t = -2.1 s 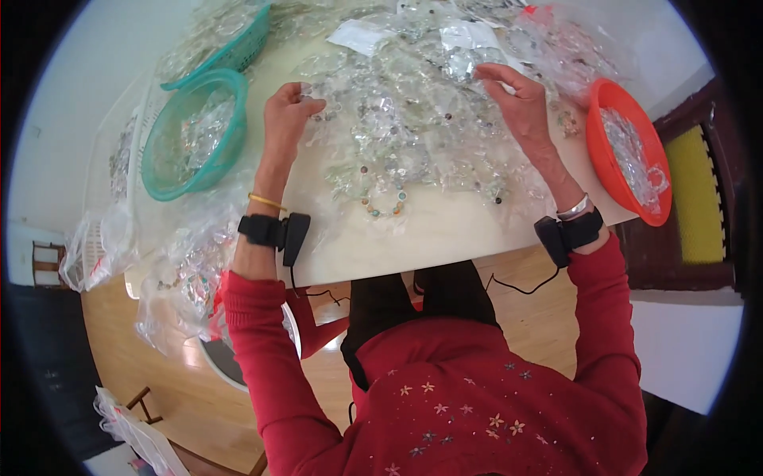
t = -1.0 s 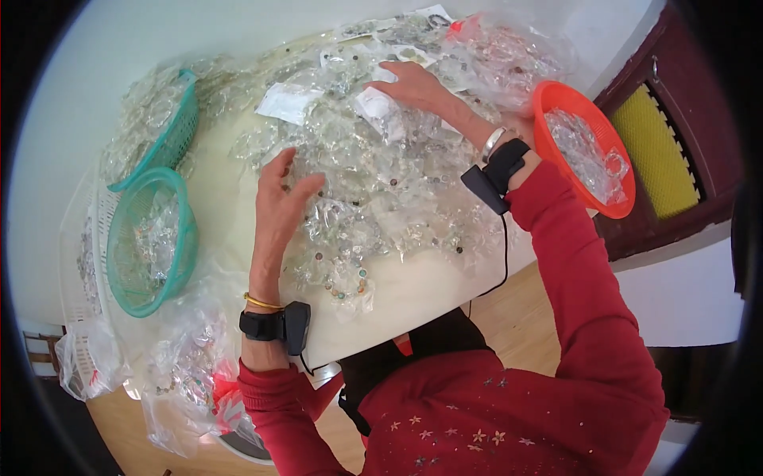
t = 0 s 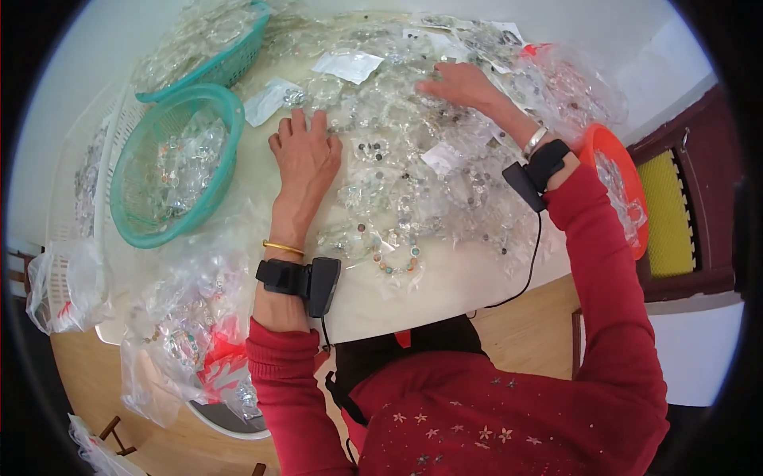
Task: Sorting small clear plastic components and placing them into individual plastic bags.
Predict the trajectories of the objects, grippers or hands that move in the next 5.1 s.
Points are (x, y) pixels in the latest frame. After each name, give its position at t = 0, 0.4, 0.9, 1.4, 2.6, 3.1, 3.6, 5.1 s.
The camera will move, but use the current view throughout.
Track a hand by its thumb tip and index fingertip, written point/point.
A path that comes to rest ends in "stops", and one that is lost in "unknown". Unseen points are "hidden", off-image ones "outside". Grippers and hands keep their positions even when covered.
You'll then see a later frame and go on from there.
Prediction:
white bead bracelet in clear bag: hidden hidden (336, 149) (336, 149) (336, 149) (336, 149) (329, 161) (377, 194)
left hand: (330, 139)/(321, 119) (341, 138)/(331, 117) (345, 151)/(328, 116) (345, 148)/(331, 115) (339, 148)/(328, 123) (338, 150)/(326, 122) (340, 152)/(329, 124) (339, 141)/(323, 127)
right hand: (419, 90)/(435, 76) (369, 79)/(383, 61) (364, 56)/(369, 51) (331, 69)/(345, 54) (375, 99)/(378, 95) (383, 129)/(352, 113) (352, 168)/(331, 136) (410, 97)/(405, 84)

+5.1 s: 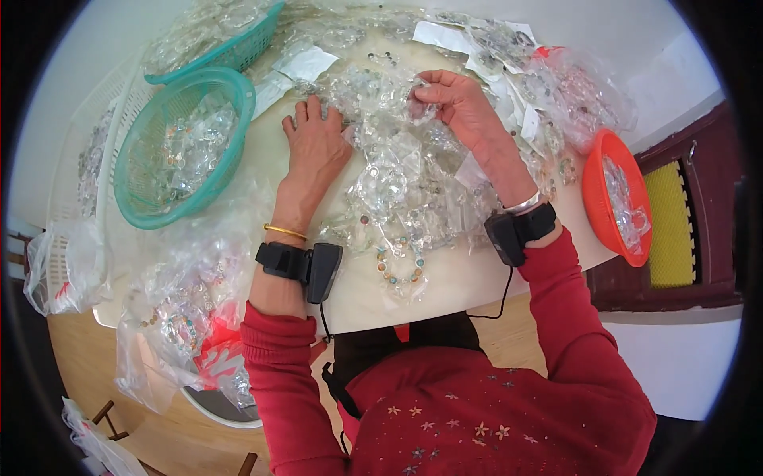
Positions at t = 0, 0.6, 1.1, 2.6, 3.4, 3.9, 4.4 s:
clear bead bracelet in clear bag: (415, 105) (391, 107) (346, 128) hidden hidden hidden hidden
left hand: (349, 131)/(333, 116) (348, 131)/(333, 117) (356, 138)/(344, 110) (334, 91)/(331, 94) (372, 127)/(362, 104) (403, 188)/(415, 135) (386, 61)/(371, 45)
right hand: (423, 91)/(418, 77) (399, 100)/(391, 83) (358, 132)/(350, 117) (455, 91)/(459, 86) (468, 123)/(466, 104) (463, 123)/(464, 100) (479, 141)/(477, 114)

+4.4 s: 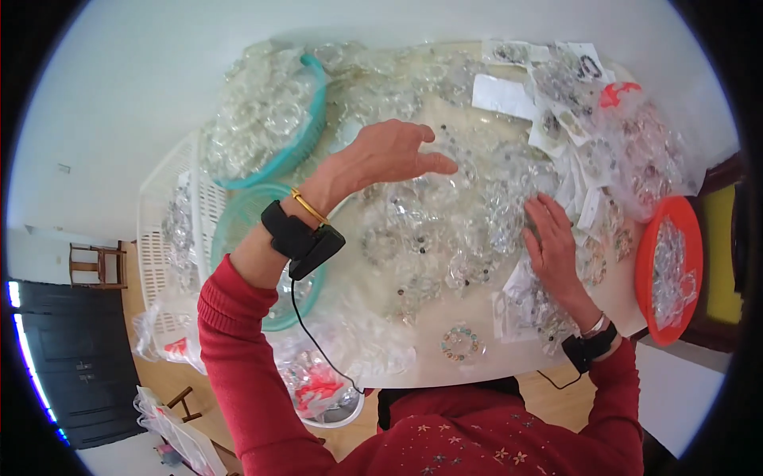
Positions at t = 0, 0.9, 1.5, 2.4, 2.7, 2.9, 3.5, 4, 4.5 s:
left hand: (438, 161)/(422, 129) (354, 74)/(338, 66) (399, 92)/(403, 73) (299, 52)/(303, 48) (400, 107)/(406, 89) (406, 74)/(386, 51) (475, 168)/(483, 142) (295, 61)/(284, 41) (312, 68)/(316, 64)

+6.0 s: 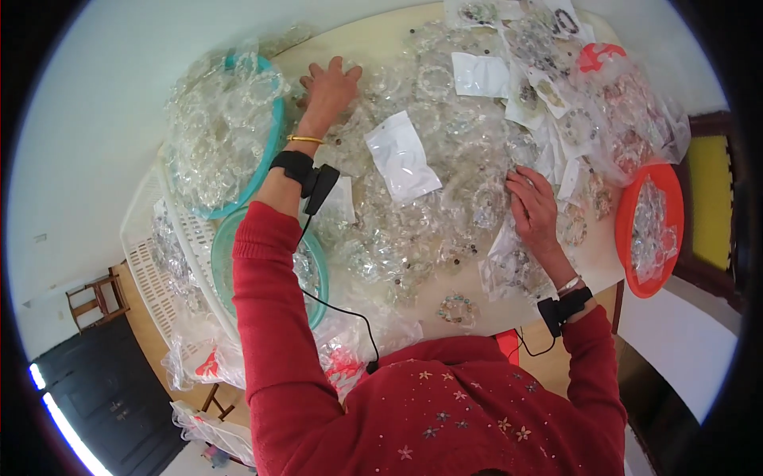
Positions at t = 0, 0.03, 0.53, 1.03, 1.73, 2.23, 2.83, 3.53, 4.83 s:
white plastic pouch: (403, 156) (403, 156) (403, 156) (403, 156) (403, 156) (403, 156) (403, 156) (403, 156) (415, 201)
shiny bracelet in clear bag: hidden hidden hidden hidden (391, 201) (427, 249) (445, 228) (445, 259) hidden
left hand: (360, 78)/(353, 64) (364, 83)/(358, 68) (426, 108)/(412, 92) (353, 106)/(333, 106) (400, 205)/(374, 185) (440, 264)/(432, 243) (437, 248)/(440, 240) (413, 239)/(421, 243) (403, 209)/(387, 183)
right hand: (520, 194)/(515, 183) (521, 193)/(516, 182) (523, 191)/(518, 182) (520, 185)/(515, 176) (516, 181)/(512, 173) (464, 231)/(457, 226) (462, 218)/(451, 222) (461, 235)/(456, 235) (485, 212)/(481, 193)

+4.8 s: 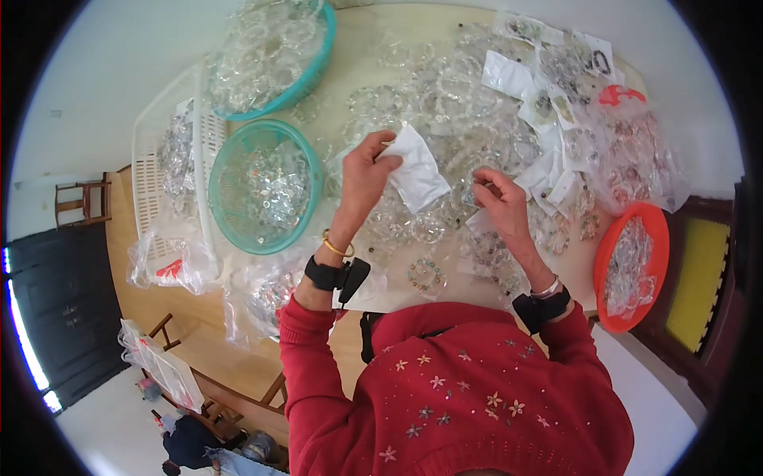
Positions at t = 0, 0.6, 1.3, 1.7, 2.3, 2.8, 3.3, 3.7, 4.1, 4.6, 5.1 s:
white plastic pouch: (415, 168) (440, 169) (454, 151) (448, 181) (440, 206) stops
left hand: (402, 163)/(395, 138) (425, 153)/(433, 137) (439, 176)/(444, 169) (428, 156)/(433, 147) (432, 168)/(436, 164) (436, 164)/(438, 165) (429, 152)/(432, 155) (425, 150)/(429, 153) (426, 148)/(430, 151) (434, 149)/(435, 151) (436, 149)/(436, 153)
right hand: (476, 190)/(476, 173) (448, 202)/(443, 189) (455, 183)/(450, 178) (454, 204)/(448, 194) (444, 201)/(441, 201) (442, 188)/(439, 193) (440, 182)/(438, 190) (438, 178)/(433, 187) (440, 178)/(434, 185) (441, 170)/(450, 186) (436, 165)/(449, 180)

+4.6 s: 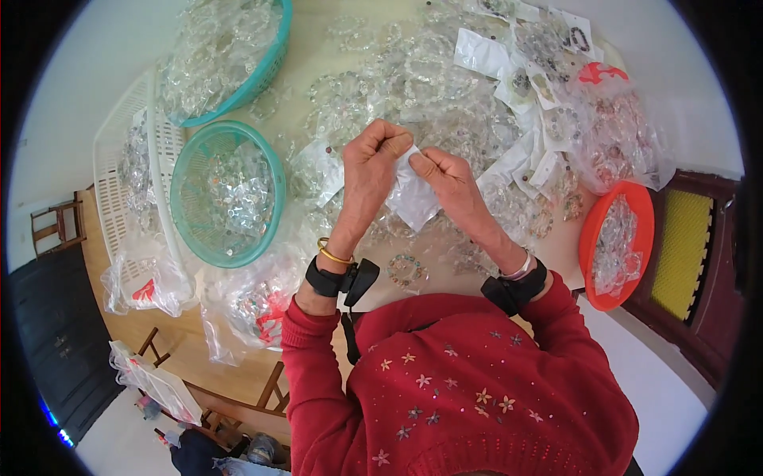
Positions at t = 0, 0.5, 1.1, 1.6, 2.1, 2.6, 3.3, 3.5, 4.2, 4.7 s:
white plastic pouch: (414, 193) (417, 194) (413, 181) (412, 147) (408, 180) (417, 174) (473, 126) (455, 157) (456, 176) (468, 145)
left hand: (404, 137)/(405, 139) (407, 138)/(407, 141) (401, 123)/(402, 129) (382, 123)/(391, 126) (395, 151)/(392, 153) (407, 145)/(399, 146) (402, 147)/(404, 141) (426, 132)/(420, 124) (441, 163)/(431, 163) (393, 148)/(394, 137)
right hand: (413, 160)/(424, 175) (408, 155)/(423, 169) (409, 140)/(409, 154) (428, 124)/(418, 126) (403, 141)/(403, 134) (409, 125)/(414, 143) (498, 76)/(482, 86) (456, 100)/(448, 115) (463, 103)/(458, 114) (473, 156)/(471, 140)

